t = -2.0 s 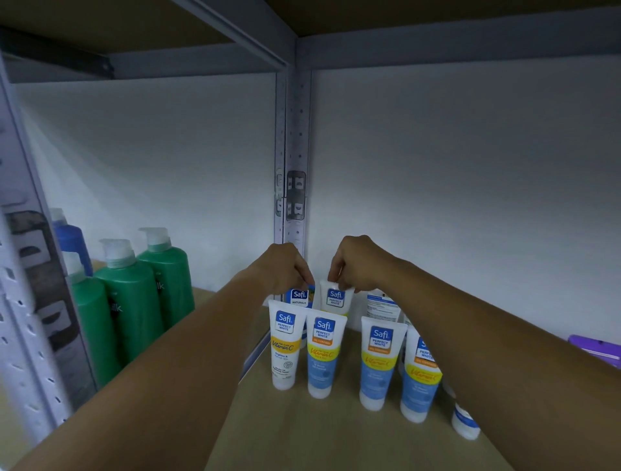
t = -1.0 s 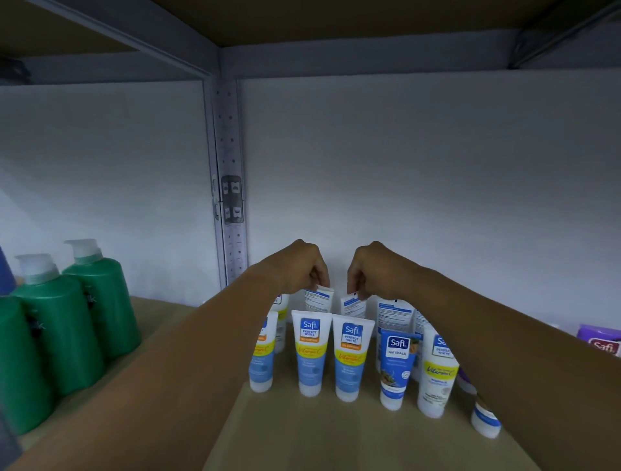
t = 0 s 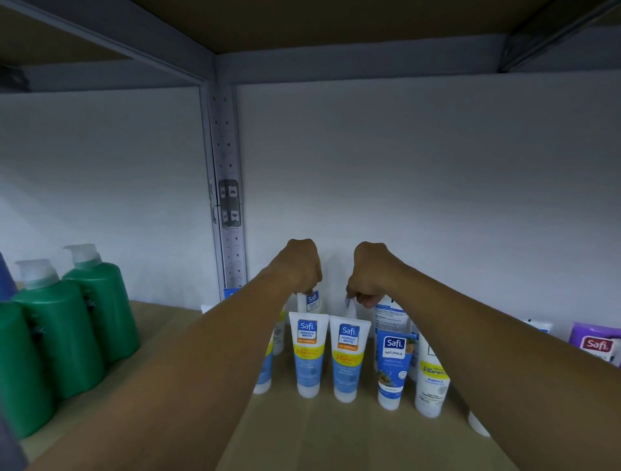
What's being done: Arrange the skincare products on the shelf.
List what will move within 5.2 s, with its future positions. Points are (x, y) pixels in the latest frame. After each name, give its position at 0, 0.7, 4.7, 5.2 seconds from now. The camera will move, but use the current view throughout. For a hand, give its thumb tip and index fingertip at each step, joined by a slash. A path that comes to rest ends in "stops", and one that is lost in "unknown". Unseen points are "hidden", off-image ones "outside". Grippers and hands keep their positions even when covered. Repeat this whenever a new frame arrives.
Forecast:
left hand: (318, 294)/(314, 276) (309, 292)/(322, 286) (497, 309)/(499, 307) (509, 295)/(486, 281)

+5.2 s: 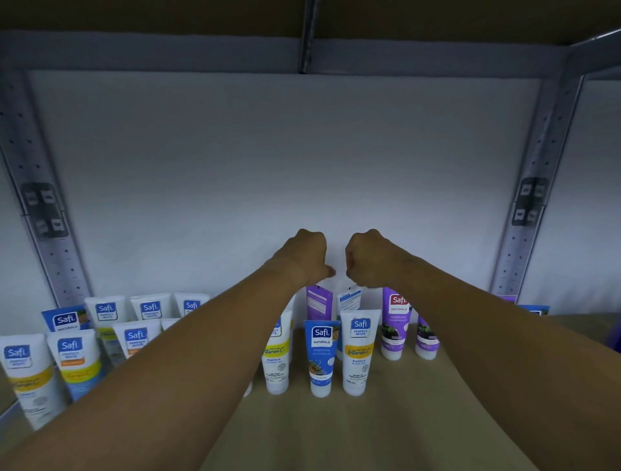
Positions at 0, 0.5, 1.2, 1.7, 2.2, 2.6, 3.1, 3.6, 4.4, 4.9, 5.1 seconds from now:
blue Safi Naturals tube: (322, 357) (322, 357) (322, 357) (322, 357) (321, 360) (318, 368) (264, 452) outside outside outside outside
white Safi tube with orange band: (358, 352) (358, 352) (358, 352) (358, 352) (357, 352) (361, 359) (327, 427) outside (255, 450) (153, 441) (130, 438)
white, yellow and blue Safi tube: (349, 302) (353, 302) (358, 302) (357, 315) stops
left hand: (336, 271)/(321, 261) (330, 287)/(327, 273) (321, 282)/(329, 278) (326, 276)/(336, 269) (333, 332)/(336, 319) (320, 332)/(332, 323) (260, 393)/(281, 388) (248, 451)/(264, 428) outside outside outside
right hand: (351, 271)/(357, 272) (353, 288)/(352, 279) (356, 288)/(344, 280) (361, 277)/(348, 273) (363, 318)/(357, 310) (373, 320)/(361, 319) (334, 377)/(324, 370) (308, 437)/(300, 426) outside outside outside

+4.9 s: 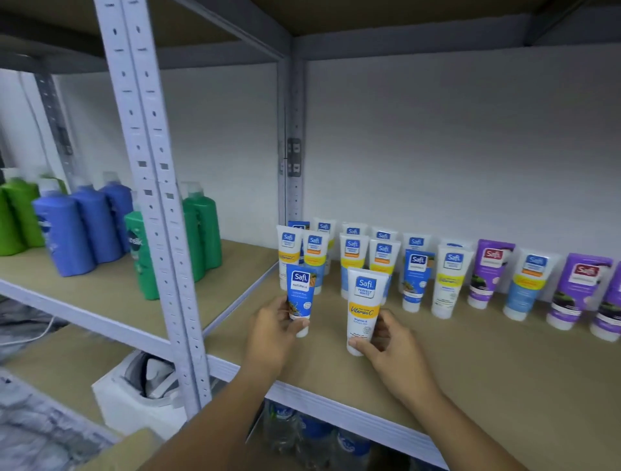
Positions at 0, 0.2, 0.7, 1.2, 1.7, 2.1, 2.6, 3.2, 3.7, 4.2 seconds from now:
blue Safi Naturals tube: (300, 298) (283, 289) (272, 281) stops
white Safi tube with orange band: (364, 311) (348, 304) (338, 301) (338, 301) (338, 300) (331, 292) (327, 288) (337, 291) stops
left hand: (305, 324)/(304, 305) (290, 314)/(288, 293) (277, 302)/(272, 282) (277, 302)/(270, 280) (316, 355)/(311, 327) (313, 380)/(317, 333) (313, 390)/(317, 333) (313, 391)/(317, 334) (312, 391)/(317, 334) (315, 386)/(316, 332)
right hand: (350, 342)/(359, 317) (334, 336)/(345, 308) (324, 331)/(336, 305) (324, 329)/(337, 303) (325, 335)/(336, 307) (321, 325)/(332, 300) (317, 321)/(327, 298) (327, 324)/(336, 300) (329, 325)/(338, 302) (324, 321)/(339, 292)

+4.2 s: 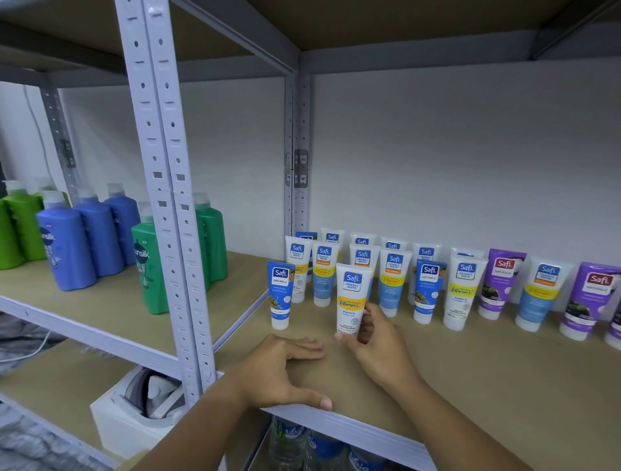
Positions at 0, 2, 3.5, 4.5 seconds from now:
white Safi tube with orange band: (298, 268) (373, 235) (416, 353) (390, 314)
white, yellow and blue Safi tube: (324, 272) (428, 233) (475, 372) (440, 333)
left hand: (333, 404)/(329, 346) (378, 191)/(382, 181) (436, 395)/(415, 364) (403, 346)/(384, 331)
right hand: (337, 335)/(351, 304) (428, 188)/(420, 170) (459, 411)/(479, 381) (429, 367)/(442, 336)

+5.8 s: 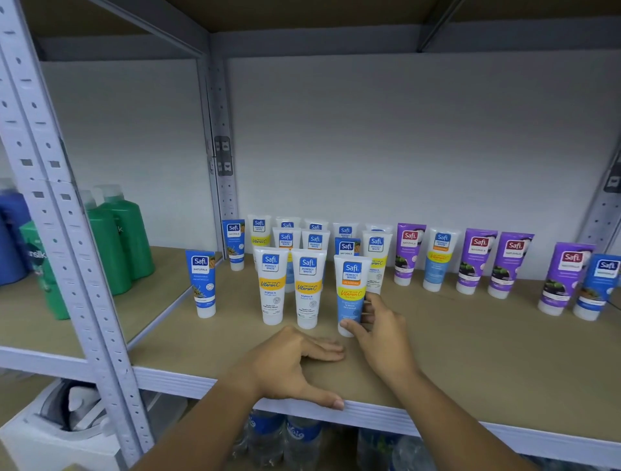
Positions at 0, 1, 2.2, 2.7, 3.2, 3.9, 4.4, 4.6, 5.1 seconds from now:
white, yellow and blue Safi tube: (350, 294) (347, 292) (348, 277) stops
white, yellow and blue Safi tube: (286, 248) (286, 248) hidden hidden (327, 204) (374, 339) (370, 333) (359, 323) (353, 314)
white, yellow and blue Safi tube: (315, 245) (315, 245) (308, 235) (334, 220) (385, 188) (448, 360) (431, 345) (413, 326) (390, 298)
right hand: (343, 322)/(355, 300) (338, 319)/(351, 296) (315, 237)/(310, 229) unknown

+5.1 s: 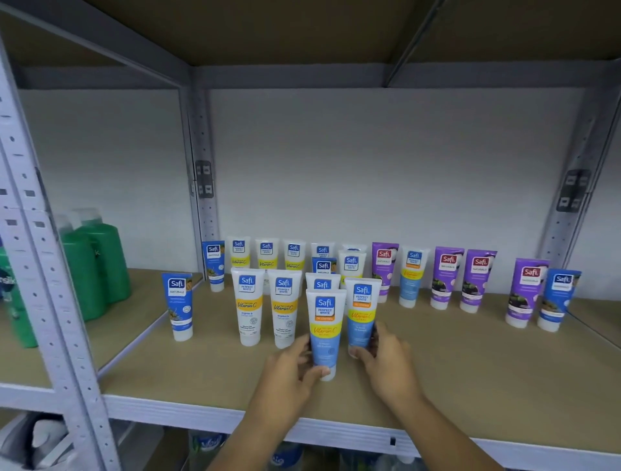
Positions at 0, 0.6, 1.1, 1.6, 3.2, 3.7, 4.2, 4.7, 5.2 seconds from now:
blue Safi Naturals tube: (324, 266) (324, 266) (324, 266) (324, 266) (323, 275) (325, 238) (350, 255) (360, 365) (360, 365)
white Safi tube with yellow band: (352, 271) (352, 271) (352, 271) (352, 271) (351, 280) (364, 245) (398, 243) (410, 362) (409, 361)
left hand: (327, 369)/(325, 337) (327, 367)/(328, 338) (324, 368)/(324, 337) (324, 366)/(324, 335) (322, 256)/(328, 255) (310, 232)/(317, 234) (343, 207)/(351, 205) (356, 320)/(365, 322) (366, 363)/(358, 331)
right hand: (351, 350)/(360, 331) (349, 348)/(358, 325) (356, 357)/(376, 324) (342, 417)/(344, 367) (354, 257)/(346, 251) (374, 218)/(364, 215) (409, 189)/(398, 179) (415, 318)/(404, 309) (412, 367)/(419, 323)

